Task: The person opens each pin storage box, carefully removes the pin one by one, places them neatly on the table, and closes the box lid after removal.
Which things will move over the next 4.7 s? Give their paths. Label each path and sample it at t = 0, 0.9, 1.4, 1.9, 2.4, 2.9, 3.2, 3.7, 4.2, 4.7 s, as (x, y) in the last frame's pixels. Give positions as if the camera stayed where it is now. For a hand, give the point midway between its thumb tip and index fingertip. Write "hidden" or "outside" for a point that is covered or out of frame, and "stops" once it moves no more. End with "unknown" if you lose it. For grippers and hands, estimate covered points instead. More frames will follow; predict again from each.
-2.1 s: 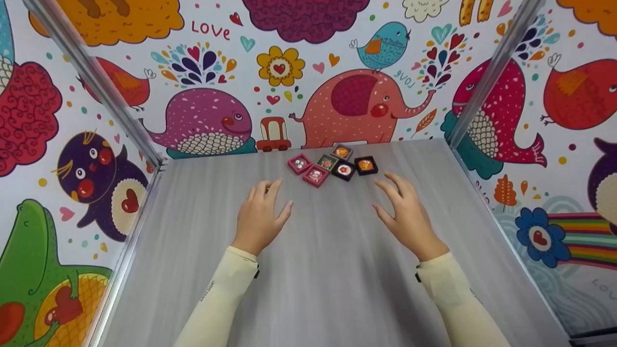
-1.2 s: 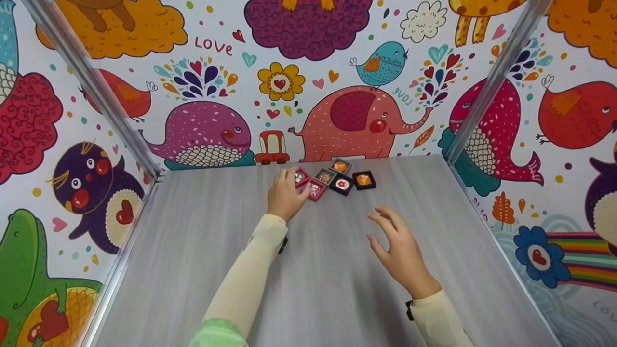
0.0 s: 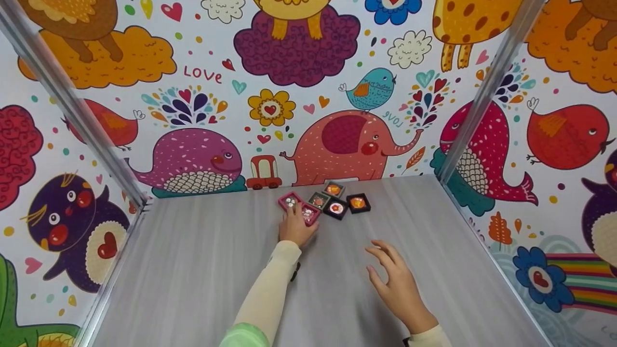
pink pin box: (308, 214) (309, 211) (310, 210) (310, 208) (308, 205) (311, 213) (313, 221) (317, 231) (328, 238) (330, 241)
red round cartoon pin: (308, 214) (309, 211) (310, 210) (310, 208) (307, 205) (311, 212) (313, 221) (317, 231) (328, 238) (330, 241)
left hand: (308, 217) (308, 217) (307, 217) (306, 218) (306, 214) (311, 222) (316, 231) (318, 242) (330, 250) (331, 253)
right hand: (365, 262) (366, 261) (364, 259) (363, 261) (365, 258) (371, 263) (375, 264) (370, 262) (350, 248) (340, 246)

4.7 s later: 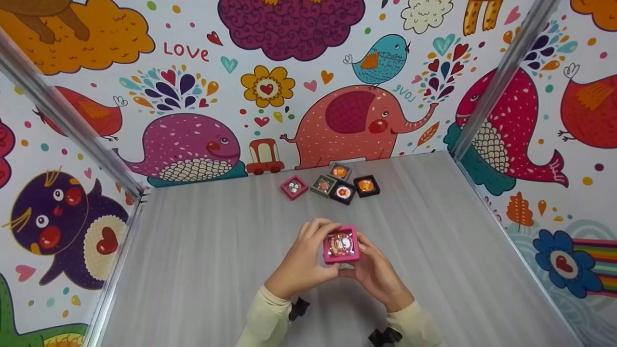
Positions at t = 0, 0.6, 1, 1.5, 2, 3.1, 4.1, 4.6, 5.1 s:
pink pin box: (340, 245) (345, 253) (345, 255) (346, 260) (349, 262) (344, 263) (338, 256) (338, 253) (344, 250)
red round cartoon pin: (340, 245) (345, 253) (345, 255) (346, 260) (348, 262) (343, 263) (338, 256) (337, 253) (346, 250)
left hand: (341, 250) (355, 258) (357, 259) (358, 264) (360, 267) (358, 267) (354, 261) (352, 255) (340, 244)
right hand: (350, 241) (352, 243) (353, 248) (355, 253) (355, 254) (348, 256) (349, 249) stops

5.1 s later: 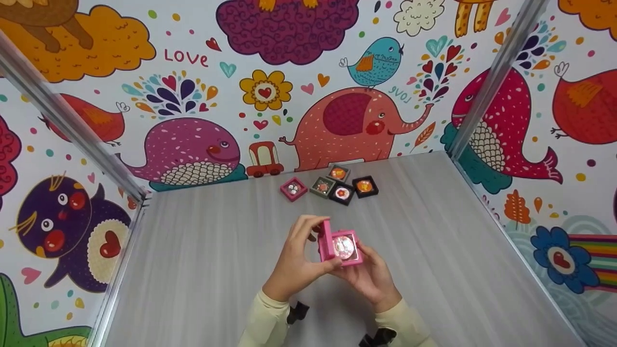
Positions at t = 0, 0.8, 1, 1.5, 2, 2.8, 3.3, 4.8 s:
pink pin box: (342, 248) (341, 249) (341, 248) (342, 246) (326, 242) (310, 243) (308, 245) (295, 247)
red round cartoon pin: (344, 248) (339, 247) (340, 246) (343, 244) (382, 225) (375, 242) stops
left hand: (338, 242) (328, 241) (328, 242) (330, 241) (312, 240) (297, 243) (295, 249) (269, 277)
right hand: (349, 243) (346, 235) (335, 244) (334, 245) (373, 228) (369, 248) (368, 252) (362, 192)

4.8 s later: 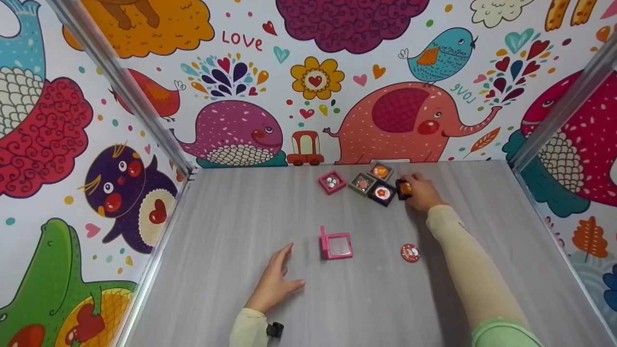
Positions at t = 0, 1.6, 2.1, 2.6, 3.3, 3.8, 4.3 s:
black pin box: (405, 190) (361, 262) (362, 259) (361, 266) (367, 276) (366, 275) (361, 277)
orange round pin: (406, 189) (360, 262) (361, 258) (360, 266) (365, 276) (365, 275) (359, 276)
left hand: (298, 268) (351, 260) (354, 255) (364, 259) (376, 273) (375, 272) (374, 268)
right hand: (404, 194) (353, 263) (372, 233) (367, 249) (368, 262) (368, 261) (359, 258)

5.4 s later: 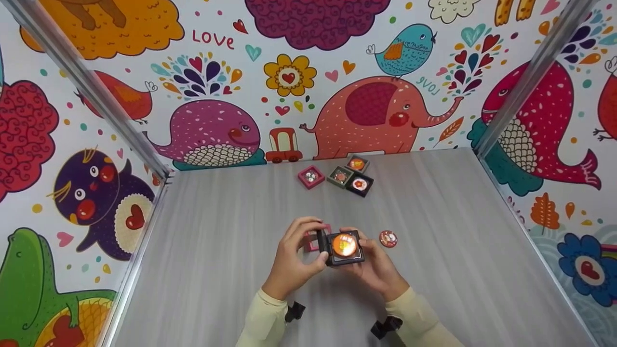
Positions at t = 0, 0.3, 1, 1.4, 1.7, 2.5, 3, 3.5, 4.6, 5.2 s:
black pin box: (343, 247) (340, 248) (341, 257) (333, 263) (327, 266) stops
orange round pin: (344, 245) (341, 246) (340, 251) (362, 238) (386, 225) (410, 235) stops
black pin box: (360, 184) (360, 184) (360, 184) (360, 184) (360, 184) (360, 184) (360, 184) (360, 184) (365, 186) (370, 206)
white pin with red flower: (360, 184) (360, 184) (360, 184) (360, 184) (360, 184) (360, 184) (360, 184) (360, 184) (365, 185) (370, 206)
left hand: (327, 244) (326, 246) (331, 251) (323, 260) (316, 265) (316, 268) (308, 267) (299, 267) (294, 269) (297, 259)
right hand: (350, 239) (349, 235) (338, 253) (356, 240) (383, 228) (409, 240) (407, 233) (372, 193) (368, 190) (372, 211)

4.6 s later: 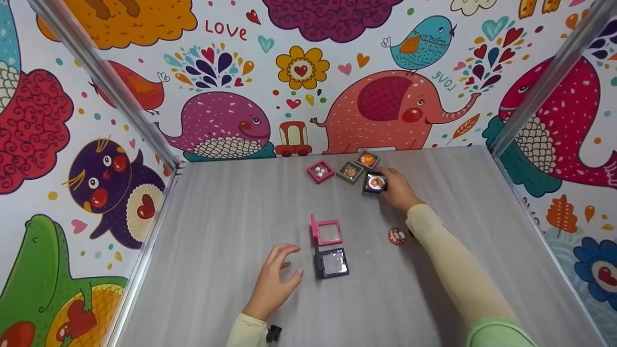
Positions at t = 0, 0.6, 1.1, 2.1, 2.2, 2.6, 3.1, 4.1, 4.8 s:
black pin box: (376, 182) (381, 203) (344, 224) (347, 228) (348, 229) (354, 234) (356, 238) (356, 230) (338, 218)
white pin with red flower: (376, 181) (382, 203) (344, 224) (345, 228) (347, 228) (352, 235) (354, 237) (357, 230) (339, 216)
left hand: (302, 264) (305, 254) (340, 227) (355, 229) (358, 231) (365, 237) (367, 240) (349, 222) (327, 210)
right hand: (378, 186) (382, 208) (346, 223) (353, 220) (356, 222) (359, 230) (358, 235) (360, 222) (339, 224)

